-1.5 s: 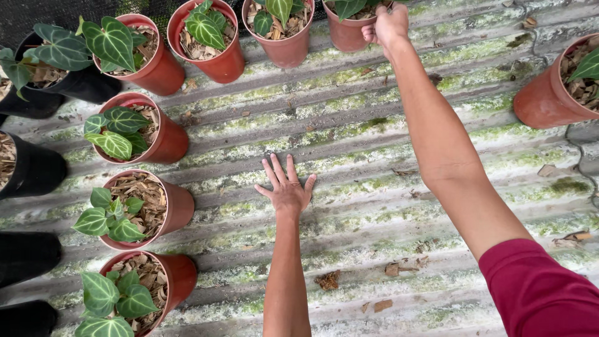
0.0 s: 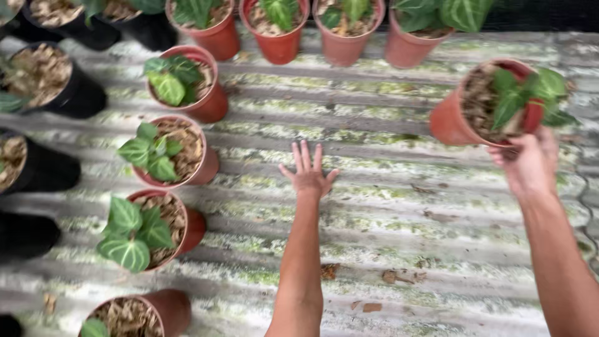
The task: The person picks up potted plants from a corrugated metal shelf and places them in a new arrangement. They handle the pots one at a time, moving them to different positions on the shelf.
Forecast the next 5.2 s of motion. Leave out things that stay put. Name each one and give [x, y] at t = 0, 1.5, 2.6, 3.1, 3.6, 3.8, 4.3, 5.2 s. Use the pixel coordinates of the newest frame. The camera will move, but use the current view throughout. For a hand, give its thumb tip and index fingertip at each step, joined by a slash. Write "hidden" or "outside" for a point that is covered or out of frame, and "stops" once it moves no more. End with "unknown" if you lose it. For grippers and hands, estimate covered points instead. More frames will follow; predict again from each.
terracotta pot with several small veined leaves: [491, 105] [258, 78] [266, 77] stops
terracotta pot with one large heart-shaped leaf: hidden hidden outside outside [553, 96] [445, 91] [336, 89] [342, 89]
right hand: [516, 139]/[523, 125] [276, 97]/[287, 87] outside outside [578, 118]/[559, 123] [485, 95]/[473, 105] [370, 94]/[363, 102] [374, 93]/[366, 102]

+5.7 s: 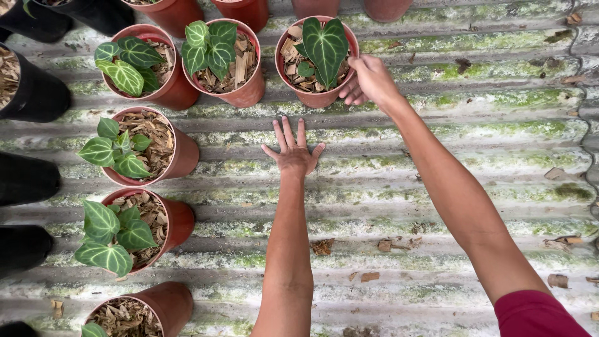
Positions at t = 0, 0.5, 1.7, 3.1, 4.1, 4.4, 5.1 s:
faded brown pot with veined leaves: outside outside [415, 60] [399, 71] stops
orange terracotta pot with veined leaves: hidden outside outside outside outside [558, 225] [260, 136]
left hand: [325, 144]/[301, 121] [325, 144]/[299, 118] [321, 139]/[297, 115] [316, 130]/[291, 104] [275, 287]/[265, 269] [251, 311]/[233, 294] [252, 315]/[230, 298]
right hand: [357, 57]/[347, 68] [579, 138]/[559, 133] [435, 80]/[449, 70] [451, 170]/[444, 176] outside unknown

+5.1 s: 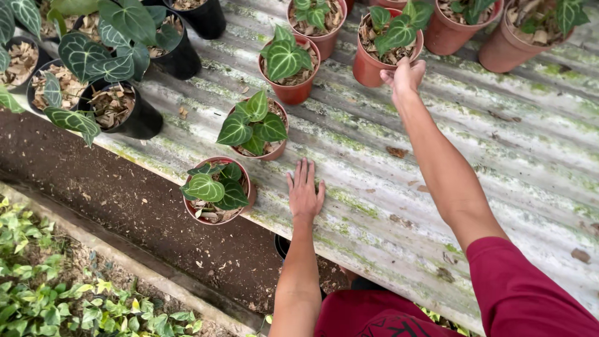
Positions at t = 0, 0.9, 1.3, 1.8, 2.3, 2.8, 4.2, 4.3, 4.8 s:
orange terracotta pot with veined leaves: [387, 49] [381, 39] [381, 39] [379, 30] stops
pale pink pot with dark veined leaves: hidden hidden hidden hidden outside outside [440, 59] stops
left hand: [321, 181]/[310, 160] [321, 179]/[312, 158] [322, 178]/[313, 158] [326, 178]/[318, 159] [339, 174]/[331, 156] [338, 180]/[331, 161] [322, 174]/[314, 156] stops
right hand: [405, 59]/[407, 59] [391, 52]/[397, 51] [389, 53]/[396, 50] [391, 73]/[391, 76] outside outside [458, 76]/[461, 73] stops

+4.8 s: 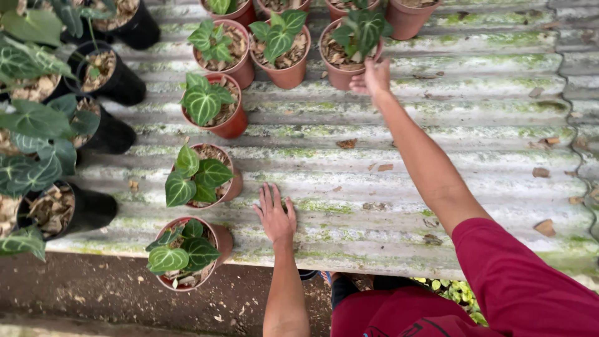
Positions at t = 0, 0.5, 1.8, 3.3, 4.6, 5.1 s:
red terracotta pot with two dark veined leaves: hidden hidden [591, 124] [425, 42] [454, 77] [454, 77]
left hand: [286, 198]/[273, 184] [296, 186]/[279, 176] [396, 168]/[389, 145] [392, 166]/[389, 144] [417, 188]/[410, 162] [425, 228]/[423, 200]
right hand: [371, 62]/[376, 61] [542, 141]/[536, 144] outside [437, 55]/[441, 53] outside outside

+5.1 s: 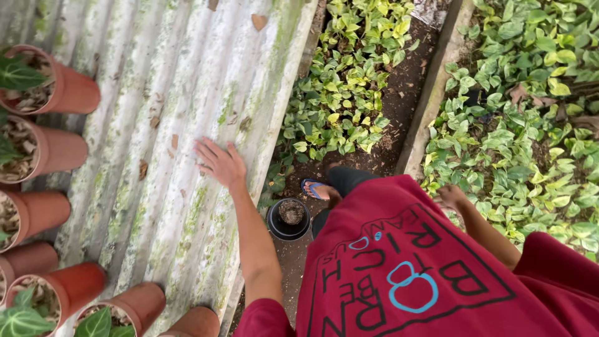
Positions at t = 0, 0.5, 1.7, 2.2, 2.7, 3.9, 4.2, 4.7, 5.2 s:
red pot with a yellow-leafed plant: hidden hidden outside outside outside [217, 141] [200, 192] [136, 254] [77, 267]
left hand: [228, 143]/[200, 138] [229, 136]/[206, 132] [276, 41]/[253, 45] [280, 31]/[258, 37] [271, 27]/[249, 35] [236, 147]/[221, 159] [221, 193]/[206, 199] [156, 257]/[148, 261] [99, 274]/[95, 278]
right hand: [431, 184]/[428, 187] [448, 150]/[446, 147] outside outside outside [236, 109]/[228, 95] [231, 155]/[217, 143] [246, 140]/[245, 134] [247, 160]/[231, 147]

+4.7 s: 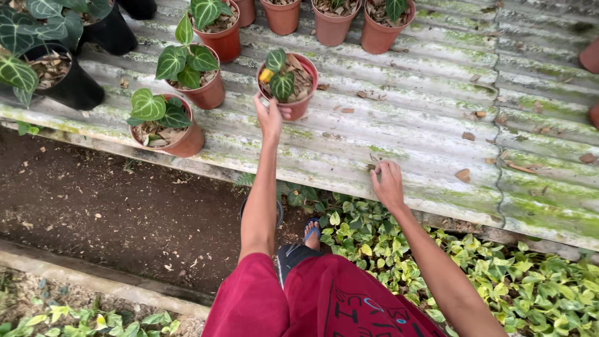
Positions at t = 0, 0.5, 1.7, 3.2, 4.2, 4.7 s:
red pot with a yellow-leafed plant: [287, 84] [267, 37] [269, 32] [276, 30] stops
left hand: [272, 98]/[267, 91] [251, 51]/[245, 47] [247, 48]/[245, 42] [303, 155]/[291, 141] [320, 145]/[306, 123] [317, 144]/[302, 126]
right hand: [373, 174]/[378, 173] [356, 176]/[366, 161] [356, 174]/[365, 161] [355, 171]/[364, 155] [326, 151]/[331, 130] [325, 149]/[334, 131]

